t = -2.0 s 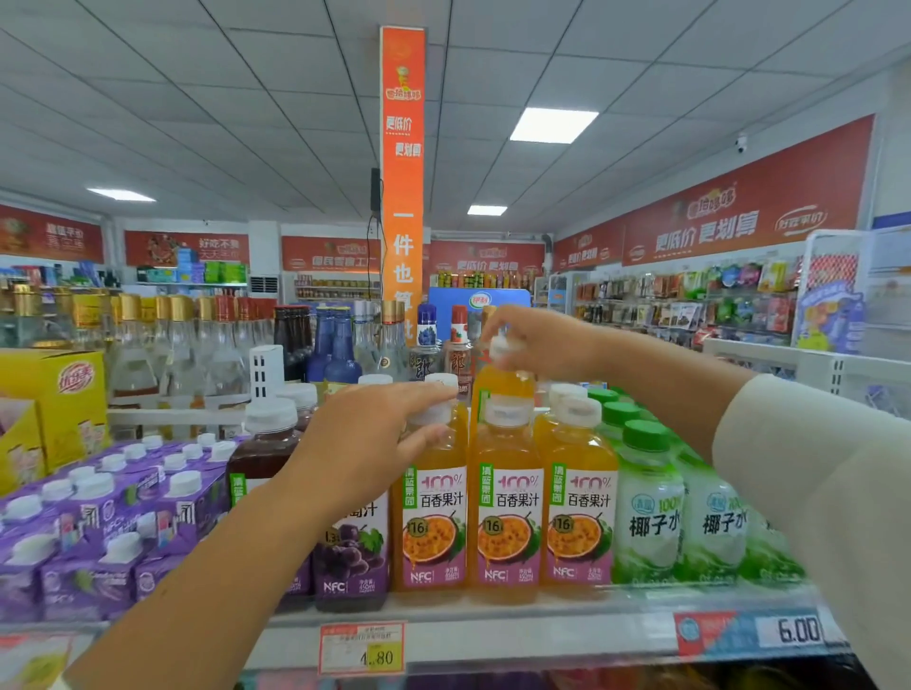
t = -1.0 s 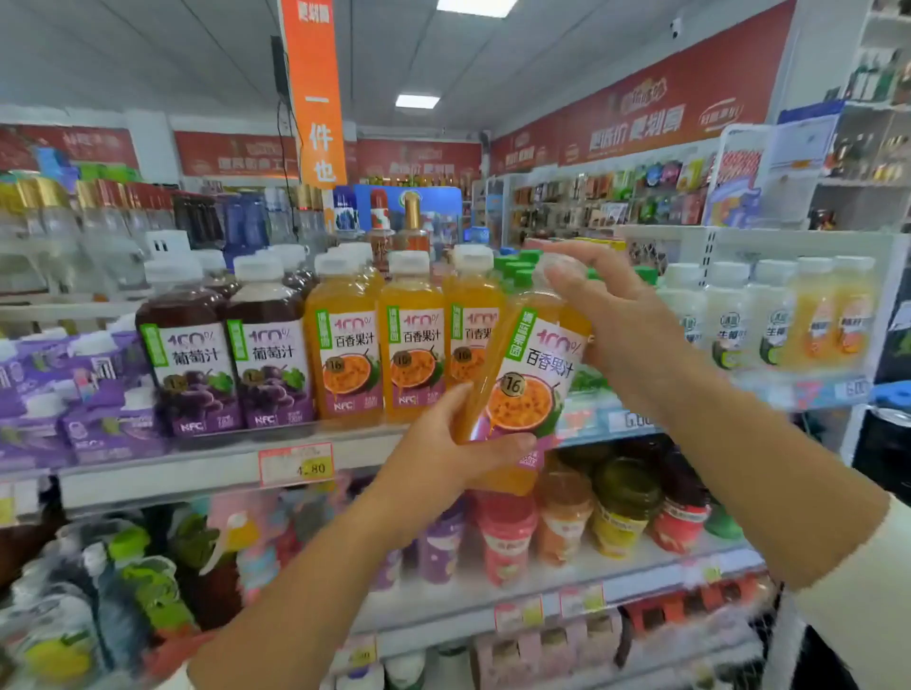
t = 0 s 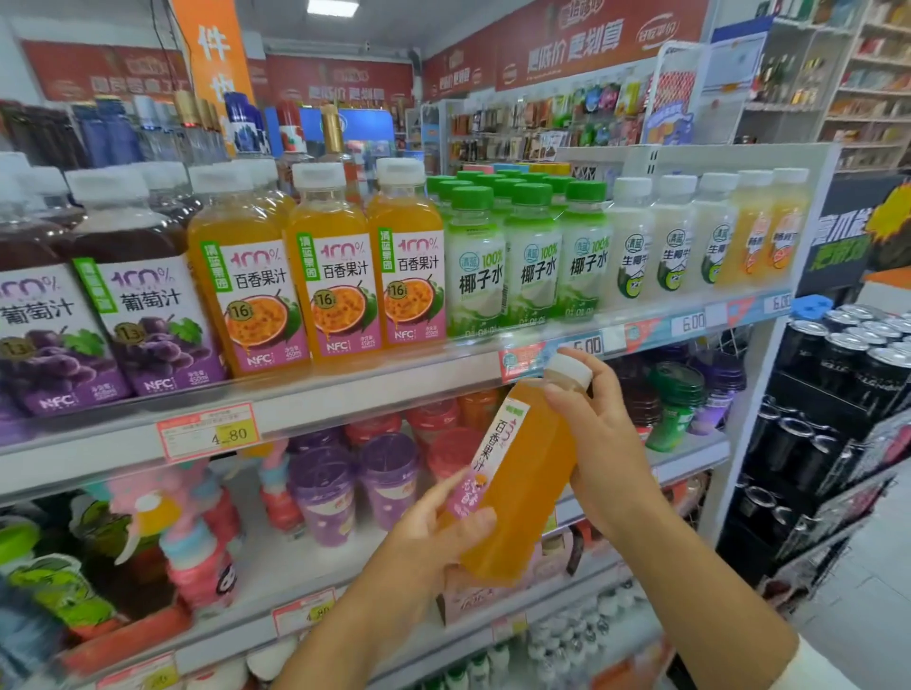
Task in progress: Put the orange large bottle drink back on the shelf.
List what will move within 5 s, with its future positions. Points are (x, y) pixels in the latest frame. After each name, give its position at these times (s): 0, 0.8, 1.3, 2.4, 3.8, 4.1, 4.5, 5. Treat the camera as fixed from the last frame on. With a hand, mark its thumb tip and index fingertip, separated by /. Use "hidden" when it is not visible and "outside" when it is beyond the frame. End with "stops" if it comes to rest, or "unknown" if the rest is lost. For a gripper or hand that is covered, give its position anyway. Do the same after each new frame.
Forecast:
orange passion fruit juice bottle: (515, 472) (490, 475) (503, 475) outside hidden hidden hidden hidden
orange passion fruit juice bottle: (407, 259) (407, 259) (407, 259) (407, 259) (408, 257) (426, 173) (485, 378) (515, 461)
left hand: (510, 519)/(490, 463) (501, 549)/(482, 472) (502, 546)/(474, 461) (308, 188)/(310, 126) (314, 189)/(319, 145) (308, 177)/(317, 136) (502, 464)/(475, 380) (519, 541)/(502, 468)
right hand: (542, 387)/(556, 353) (516, 423)/(532, 362) (540, 438)/(536, 363) outside (369, 189)/(378, 159) (414, 77)/(428, 47) (486, 245)/(506, 244) (524, 345)/(531, 346)

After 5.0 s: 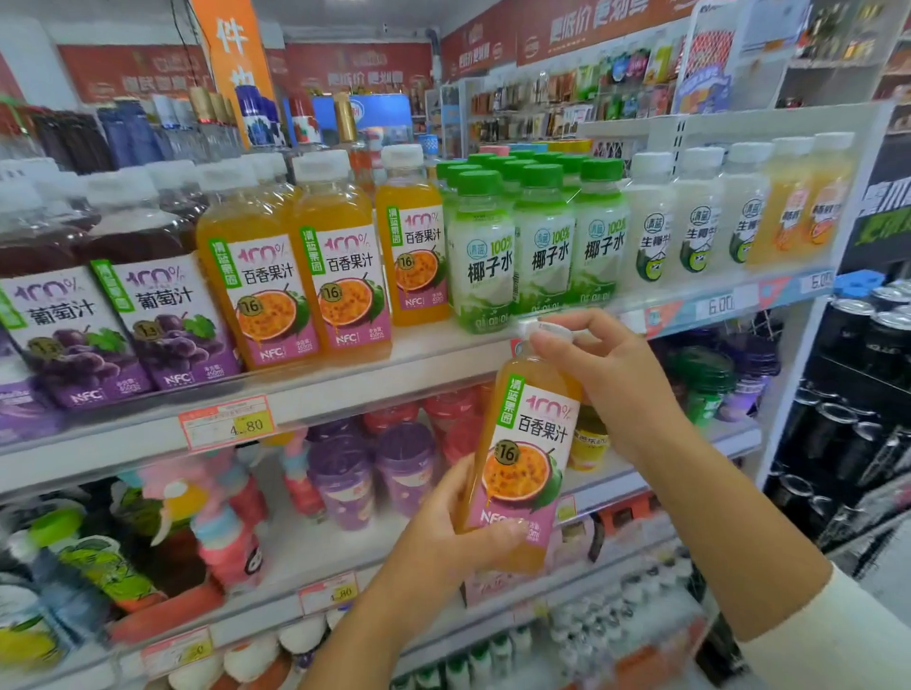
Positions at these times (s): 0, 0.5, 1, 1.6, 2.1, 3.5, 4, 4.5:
orange passion fruit juice bottle: (524, 452) (524, 461) (527, 467) (523, 478) (525, 471) (417, 229) (415, 253) (421, 251)
left hand: (527, 533)/(511, 460) (529, 546)/(537, 506) (544, 565)/(479, 453) (543, 566)/(485, 471) (503, 523)/(501, 488) (341, 220)/(286, 130) (351, 243)/(309, 150) (399, 170)/(399, 113)
right hand: (531, 335)/(540, 336) (560, 350)/(552, 340) (581, 380)/(583, 363) (565, 375)/(579, 372) (578, 384)/(579, 376) (410, 169)/(371, 77) (404, 201)/(373, 143) (424, 163)/(371, 144)

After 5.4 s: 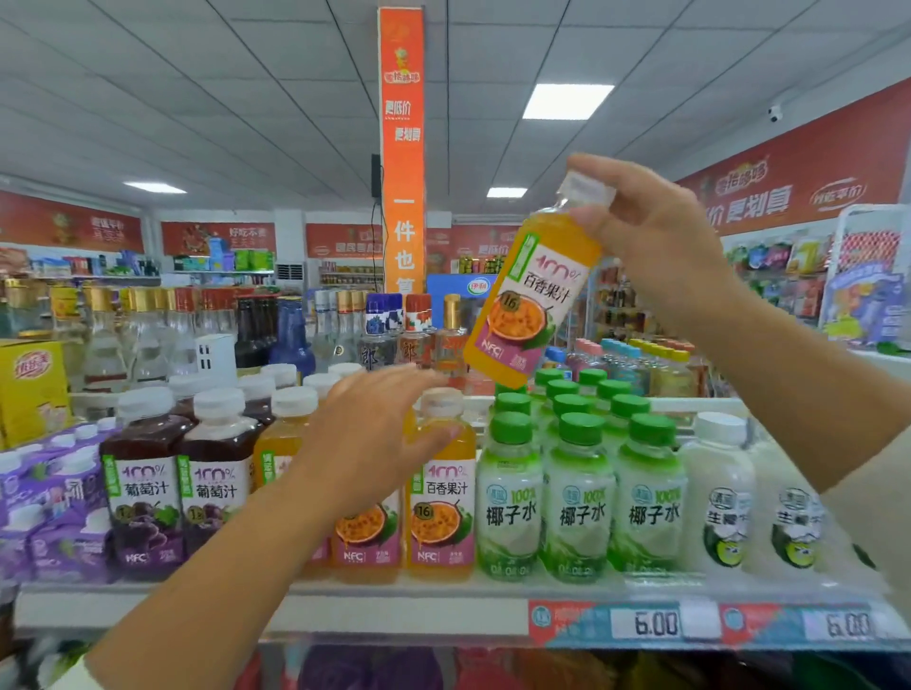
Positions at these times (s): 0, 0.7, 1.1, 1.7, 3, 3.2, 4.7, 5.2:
orange passion fruit juice bottle: (531, 287) (555, 599) outside outside outside outside (527, 304) (460, 393)
left hand: (466, 421)/(454, 365) outside/(533, 648) outside outside outside outside (465, 429)/(457, 378) (451, 425)/(456, 386)
right hand: (578, 205)/(568, 156) (588, 510)/(568, 475) (580, 616)/(573, 576) (584, 672)/(598, 642) outside outside/(680, 689) (561, 223)/(559, 190) (441, 368)/(429, 343)

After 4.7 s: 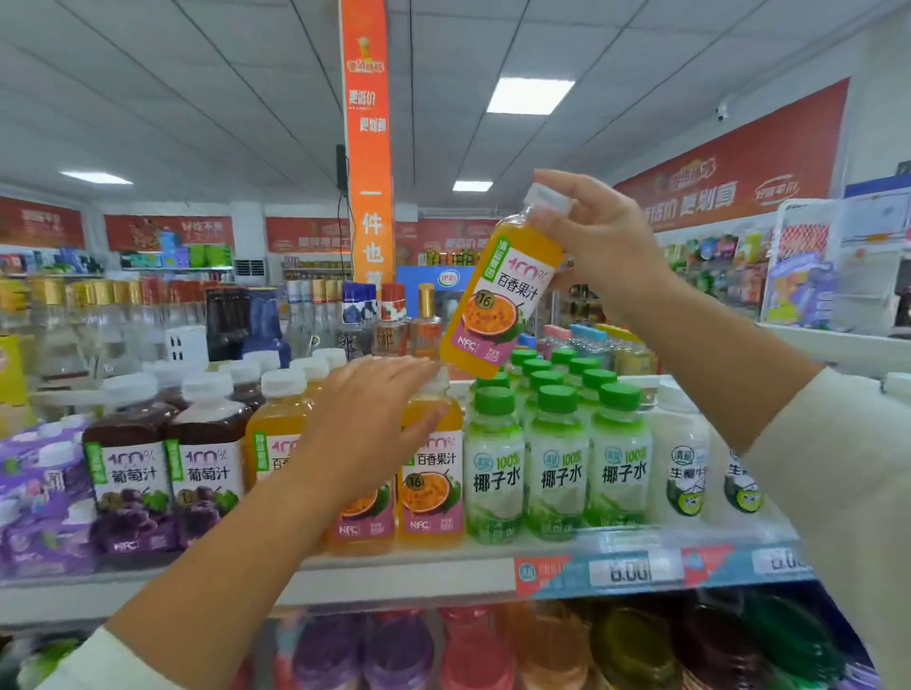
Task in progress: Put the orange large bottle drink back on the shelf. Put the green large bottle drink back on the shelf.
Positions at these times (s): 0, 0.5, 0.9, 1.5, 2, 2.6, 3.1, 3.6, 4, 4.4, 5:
orange passion fruit juice bottle: (501, 289) (438, 377) (442, 394) (442, 394) (442, 394) (442, 394) (442, 394) (442, 394) (442, 394) (442, 394) hidden
green coconut water bottle: (494, 465) (494, 465) (494, 465) (513, 442) outside outside outside outside outside outside outside
left hand: (453, 399)/(442, 354) (439, 397)/(441, 362) (428, 391)/(441, 356) (468, 464)/(454, 395) outside outside outside outside outside outside outside
right hand: (536, 207)/(534, 177) (425, 347)/(412, 324) (446, 342)/(429, 333) (509, 399)/(509, 341) (576, 678)/(583, 664) outside outside outside outside outside outside

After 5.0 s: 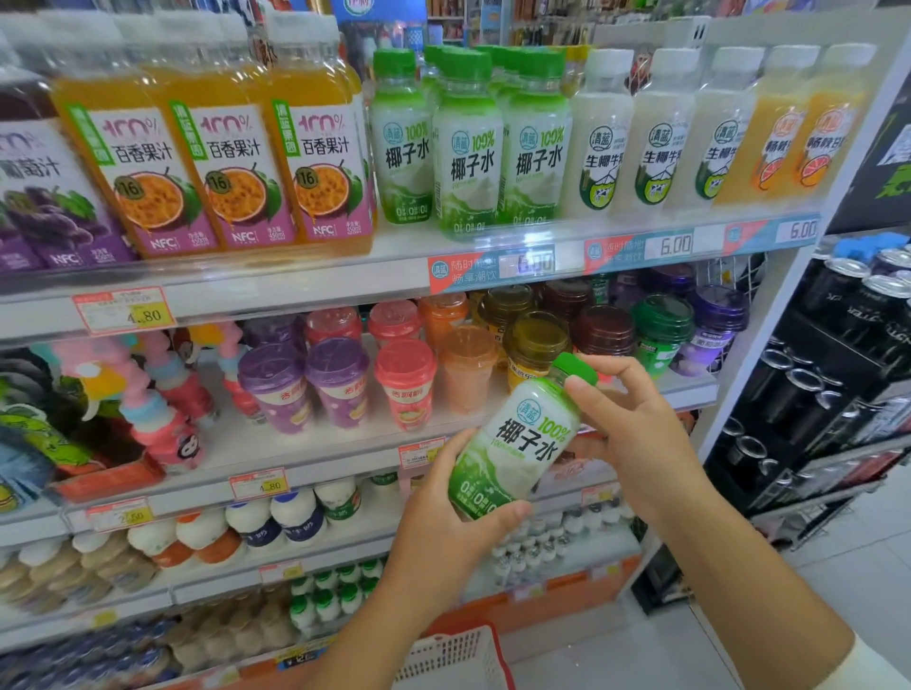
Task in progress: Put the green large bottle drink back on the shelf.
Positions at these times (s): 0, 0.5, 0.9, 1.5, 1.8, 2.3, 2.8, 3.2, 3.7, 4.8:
green coconut water bottle: (518, 444) (462, 187) (394, 102) (392, 136) (396, 150) stops
green coconut water bottle: (403, 138) (403, 138) (403, 138) (403, 138) (403, 138) (396, 90) outside (492, 125) (513, 321) (539, 338)
left hand: (528, 510)/(492, 437) (397, 219)/(361, 146) (338, 82)/outside (335, 110)/outside (346, 94)/outside (342, 99)/outside (393, 39)/outside (515, 170)/(485, 104) (528, 365)/(505, 312) (557, 399)/(516, 337)
right hand: (567, 381)/(572, 366) (477, 108)/(468, 38) (369, 24)/outside (366, 65)/(361, 31) (376, 45)/(370, 41) (402, 76)/(359, 57) outside outside (539, 229)/(537, 189) (598, 255)/(591, 220)

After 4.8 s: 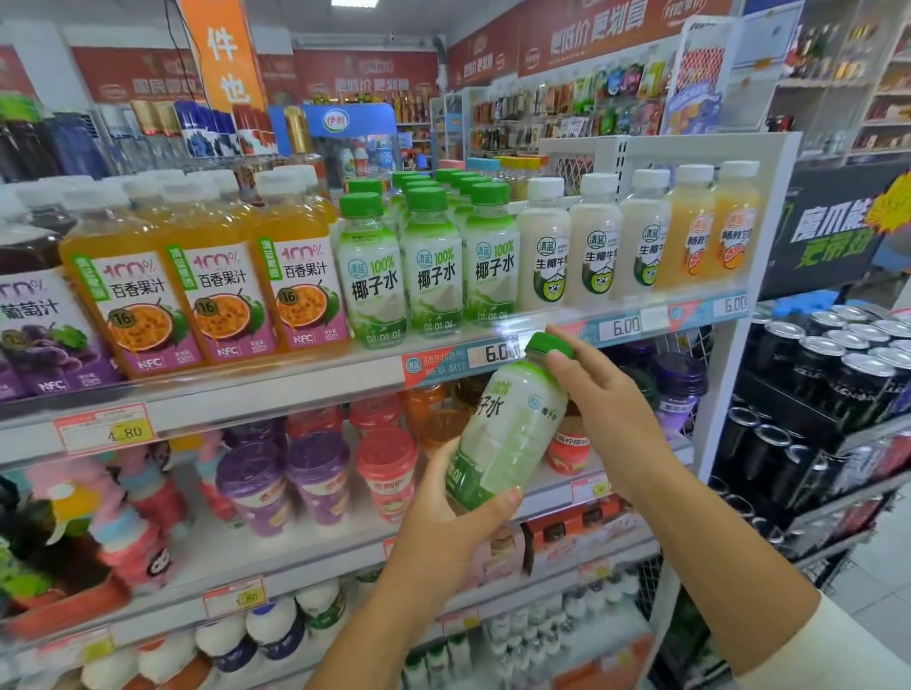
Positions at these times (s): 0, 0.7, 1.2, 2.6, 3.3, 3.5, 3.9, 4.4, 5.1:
green coconut water bottle: (510, 427) (500, 449) (501, 458) (427, 67) (363, 184) (364, 196) (366, 188) stops
green coconut water bottle: (364, 188) (364, 188) (364, 188) (364, 188) (364, 188) (364, 188) (364, 188) (365, 150) (432, 324)
left hand: (529, 490)/(487, 429) (514, 511)/(473, 442) (517, 521)/(481, 464) (364, 212)/(351, 149) (368, 226)/(364, 189) (365, 222)/(364, 187) (365, 222)/(365, 190) (367, 224)/(366, 189) (462, 398)/(424, 331)
right hand: (552, 352)/(542, 321) (550, 374)/(538, 346) (554, 388)/(534, 365) outside (344, 169)/(341, 143) (352, 198)/(348, 181) (374, 178)/(343, 164) (365, 115)/(345, 84) (455, 236)/(452, 212)

